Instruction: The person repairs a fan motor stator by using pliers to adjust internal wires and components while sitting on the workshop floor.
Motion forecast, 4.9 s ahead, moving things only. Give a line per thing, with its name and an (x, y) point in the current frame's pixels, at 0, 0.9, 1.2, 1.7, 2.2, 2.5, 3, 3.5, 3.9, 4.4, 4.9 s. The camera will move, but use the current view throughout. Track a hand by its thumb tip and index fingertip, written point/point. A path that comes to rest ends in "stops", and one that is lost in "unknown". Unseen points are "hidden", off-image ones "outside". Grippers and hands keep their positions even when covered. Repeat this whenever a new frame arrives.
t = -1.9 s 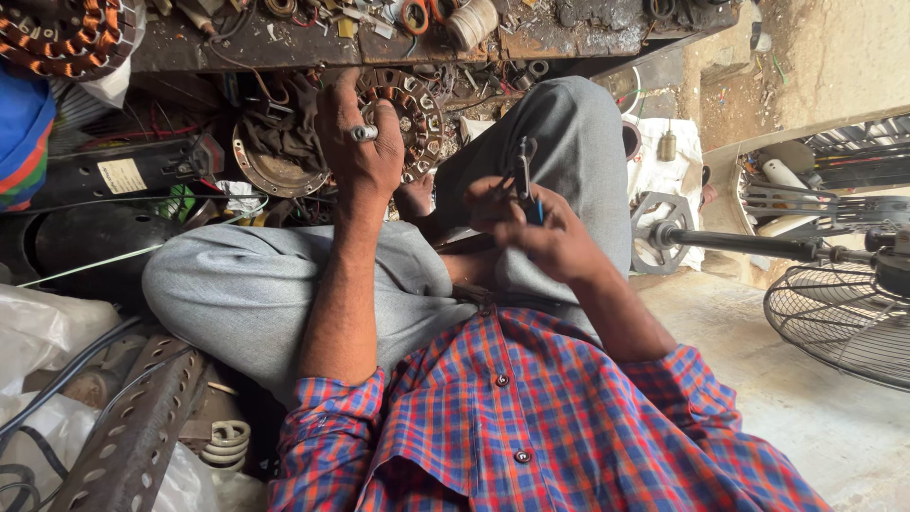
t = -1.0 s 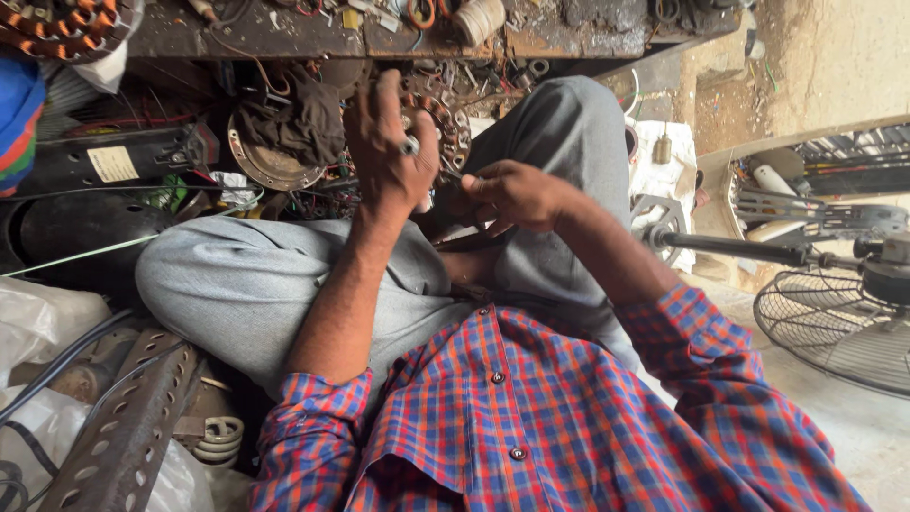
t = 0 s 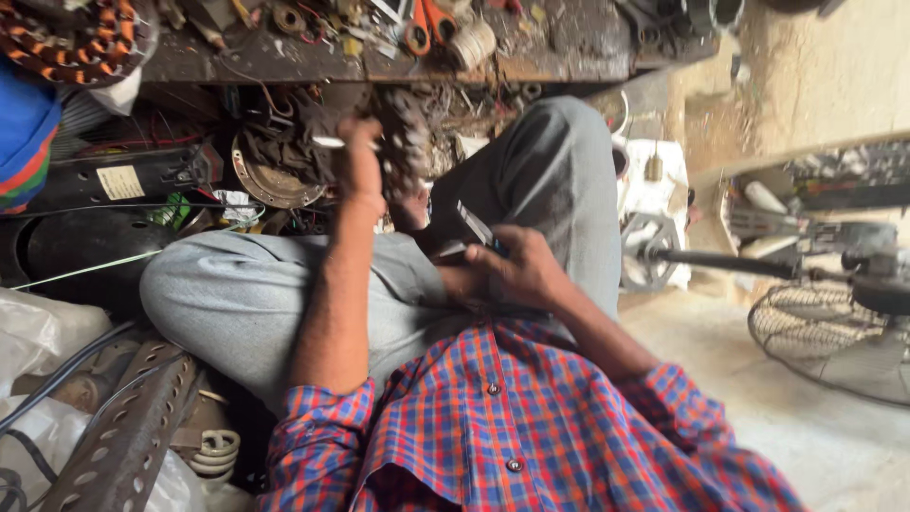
round fan motor stator with copper windings: (400, 139) (400, 137) (397, 137) (418, 151) (421, 144) (419, 142) (416, 141) (421, 141) (401, 144) (403, 138) (411, 134)
blue-handled cutting pliers: (479, 232) (534, 241) (503, 216) (463, 201) (460, 212) (455, 210) (455, 208) (458, 205) (442, 198) (447, 187) (451, 191)
left hand: (372, 121)/(372, 116) (389, 119)/(362, 82) (389, 119)/(360, 81) (417, 125)/(400, 85) (422, 137)/(408, 83) (420, 134)/(403, 81) (411, 128)/(393, 79) (413, 132)/(396, 78) (402, 125)/(377, 83) stops
right hand: (472, 254)/(486, 252) (514, 285)/(521, 264) (504, 270)/(485, 245) (475, 192)/(451, 225) (460, 248)/(435, 227) (444, 238)/(432, 233) (456, 222)/(443, 223) (440, 225)/(440, 232) (434, 210)/(453, 218) (447, 205)/(467, 211) (442, 208)/(440, 215)

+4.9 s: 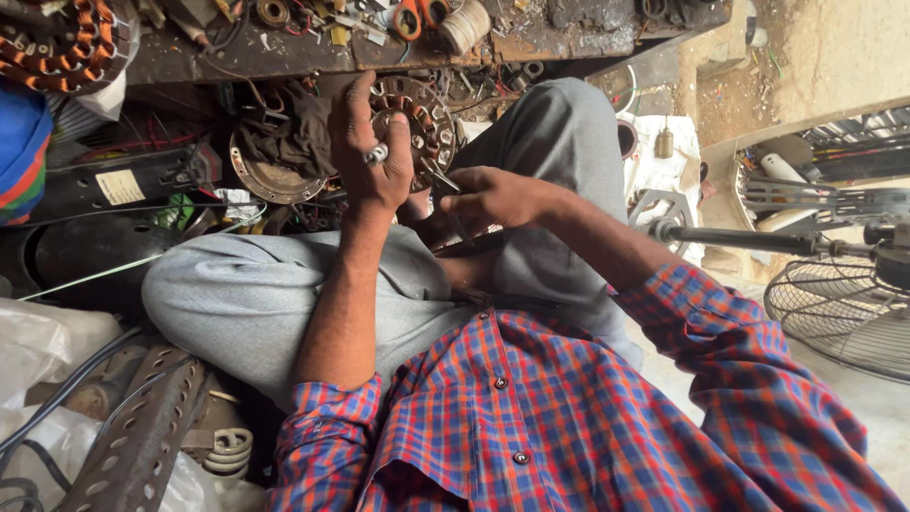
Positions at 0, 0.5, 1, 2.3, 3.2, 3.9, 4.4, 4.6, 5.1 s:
round fan motor stator with copper windings: (404, 128) (396, 128) (389, 132) (412, 138) (394, 132) (424, 116) (411, 131) (396, 120) (356, 138)
blue-handled cutting pliers: (448, 185) (442, 187) (444, 172) (446, 195) (448, 161) (451, 171) (453, 178) (433, 182) (525, 185)
left hand: (398, 116)/(369, 70) (390, 118)/(357, 73) (391, 113)/(356, 71) (405, 133)/(385, 78) (380, 114)/(352, 86) (387, 92)/(355, 65) (404, 110)/(374, 85) (402, 104)/(370, 82) (322, 121)/(342, 104)
right hand: (439, 202)/(438, 209) (434, 210)/(450, 198) (442, 186)/(450, 190) (422, 212)/(435, 217) (457, 204)/(452, 156) (459, 188)/(454, 144) (446, 193)/(447, 174) (451, 218)/(456, 203) (497, 233)/(485, 174)

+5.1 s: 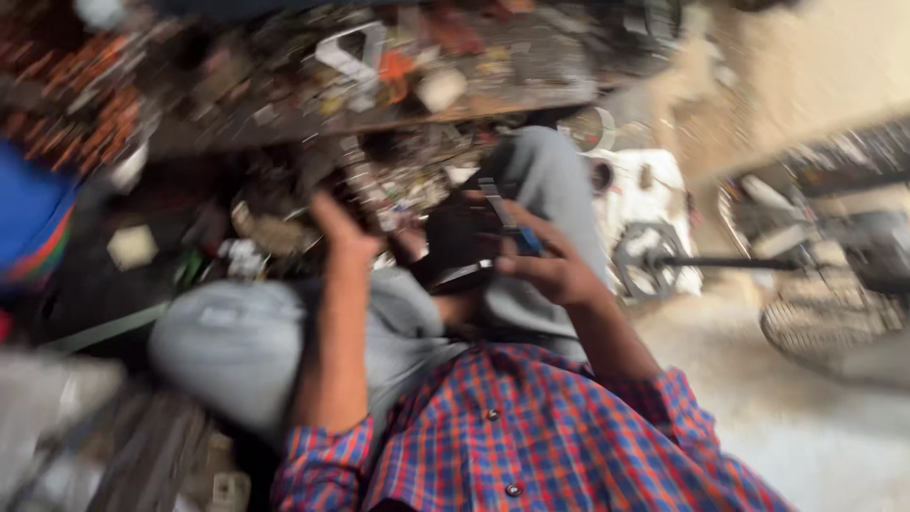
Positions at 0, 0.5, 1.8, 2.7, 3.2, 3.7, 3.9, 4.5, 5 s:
round fan motor stator with copper windings: (355, 185) (385, 204) (400, 214) (394, 193) (381, 195) (381, 194) (379, 199) (378, 188) (394, 192)
blue-handled cutting pliers: (509, 222) (449, 251) (450, 245) (443, 248) (436, 235) (427, 228) (431, 228) (432, 224) (437, 232)
left hand: (325, 171)/(343, 155) (380, 171)/(361, 142) (403, 196)/(391, 154) (401, 195)/(385, 144) (386, 189)/(370, 135) (374, 169)/(363, 135) (383, 174)/(368, 133) (379, 170)/(360, 132) (383, 178)/(366, 134)
right hand: (485, 266)/(473, 213) (468, 279)/(447, 276) (458, 248)/(452, 271) (424, 270)/(434, 254) (424, 255)/(435, 257) (420, 244)/(444, 238) (429, 240)/(445, 243) (436, 250)/(445, 259) (429, 259)/(423, 257)

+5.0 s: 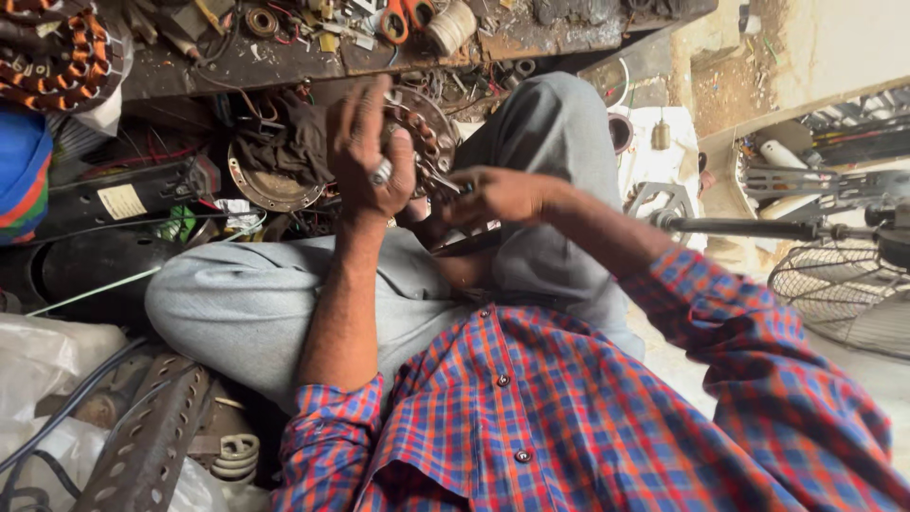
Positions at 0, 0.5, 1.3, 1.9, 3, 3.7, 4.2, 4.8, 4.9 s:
round fan motor stator with copper windings: (407, 139) (358, 126) (382, 129) (392, 149) (404, 149) (397, 147) (407, 143) (368, 129) (373, 125)
blue-handled cutting pliers: (452, 185) (466, 177) (540, 202) (465, 198) (463, 195) (447, 192) (438, 192) (450, 190) (455, 185)
left hand: (395, 123)/(375, 70) (331, 111)/(330, 67) (353, 106)/(358, 91) (392, 121)/(367, 78) (403, 131)/(384, 79) (400, 131)/(376, 79) (413, 120)/(389, 67) (342, 101)/(326, 74) (349, 107)/(331, 76)
right hand: (443, 214)/(436, 212) (460, 198)/(472, 185) (543, 261)/(494, 177) (480, 222)/(456, 221) (456, 216)/(455, 212) (433, 214)/(448, 204) (433, 219)/(438, 206) (445, 213)/(469, 214) (448, 209)/(463, 211)

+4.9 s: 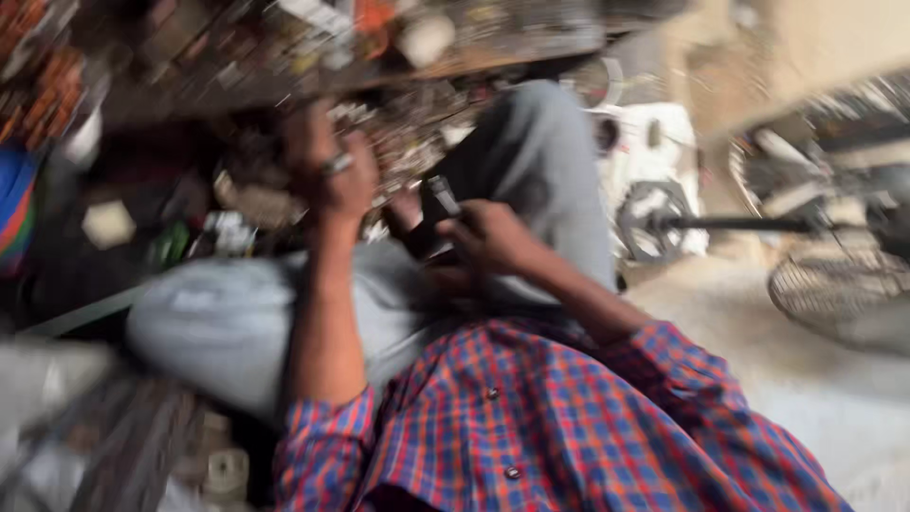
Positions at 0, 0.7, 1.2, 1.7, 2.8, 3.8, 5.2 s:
round fan motor stator with copper windings: (363, 154) (364, 163) (373, 169) (372, 170) (375, 160) (345, 159) (343, 166)
blue-handled cutting pliers: (448, 203) (421, 196) (427, 207) (416, 184) (428, 195) (483, 153) (564, 32)
left hand: (338, 139)/(318, 111) (351, 141)/(334, 108) (362, 144)/(343, 111) (363, 149)/(339, 116) (369, 151)/(335, 99) (343, 140)/(321, 106) (299, 152)/(331, 132)
right hand: (443, 228)/(458, 228) (426, 215)/(434, 202) (434, 220)/(448, 225) (423, 201)/(432, 193) (428, 223)/(443, 223) (469, 174)/(485, 186) (601, 30)/(594, 38)

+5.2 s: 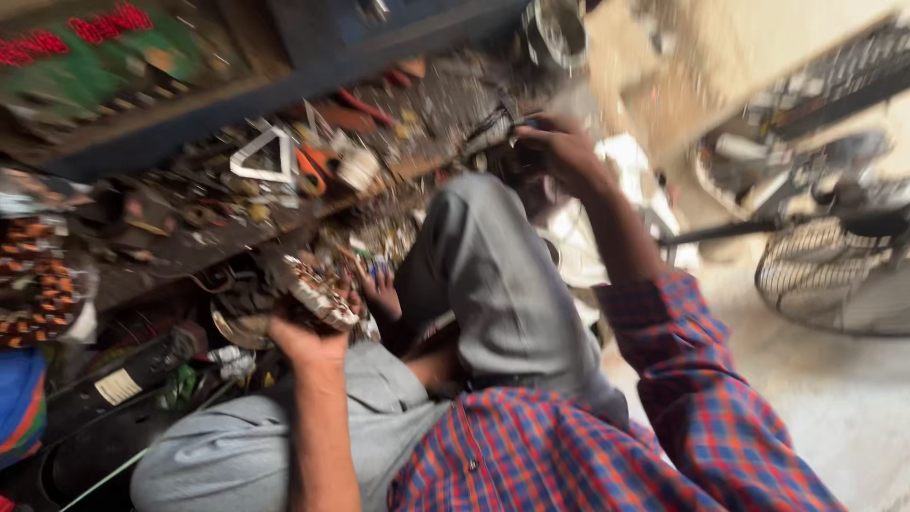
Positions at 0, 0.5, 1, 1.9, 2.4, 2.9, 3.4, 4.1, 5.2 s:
round fan motor stator with copper windings: (318, 290) (318, 273) (319, 278) (315, 286) (319, 283) (308, 296) (294, 307) (290, 311) (261, 311)
blue-handled cutting pliers: (492, 137) (473, 116) stops
long-nose pliers with dark grey handles: hidden hidden hidden (458, 361) (420, 353) (391, 360) (391, 364) (374, 349) (594, 264)
left hand: (276, 288)/(303, 263) (272, 267)/(302, 243) (280, 257)/(309, 225) (268, 274)/(288, 250) (285, 272)/(300, 255) (271, 291)/(300, 254) (253, 298)/(289, 257) (256, 307)/(278, 266) (228, 318)/(272, 280)
right hand: (524, 128)/(520, 135) (484, 203)/(468, 180) (480, 358)/(483, 351) (483, 393)/(457, 363) (438, 385)/(423, 380) (413, 370)/(397, 382) (414, 370)/(404, 386) (383, 357)/(384, 374) (594, 282)/(613, 286)

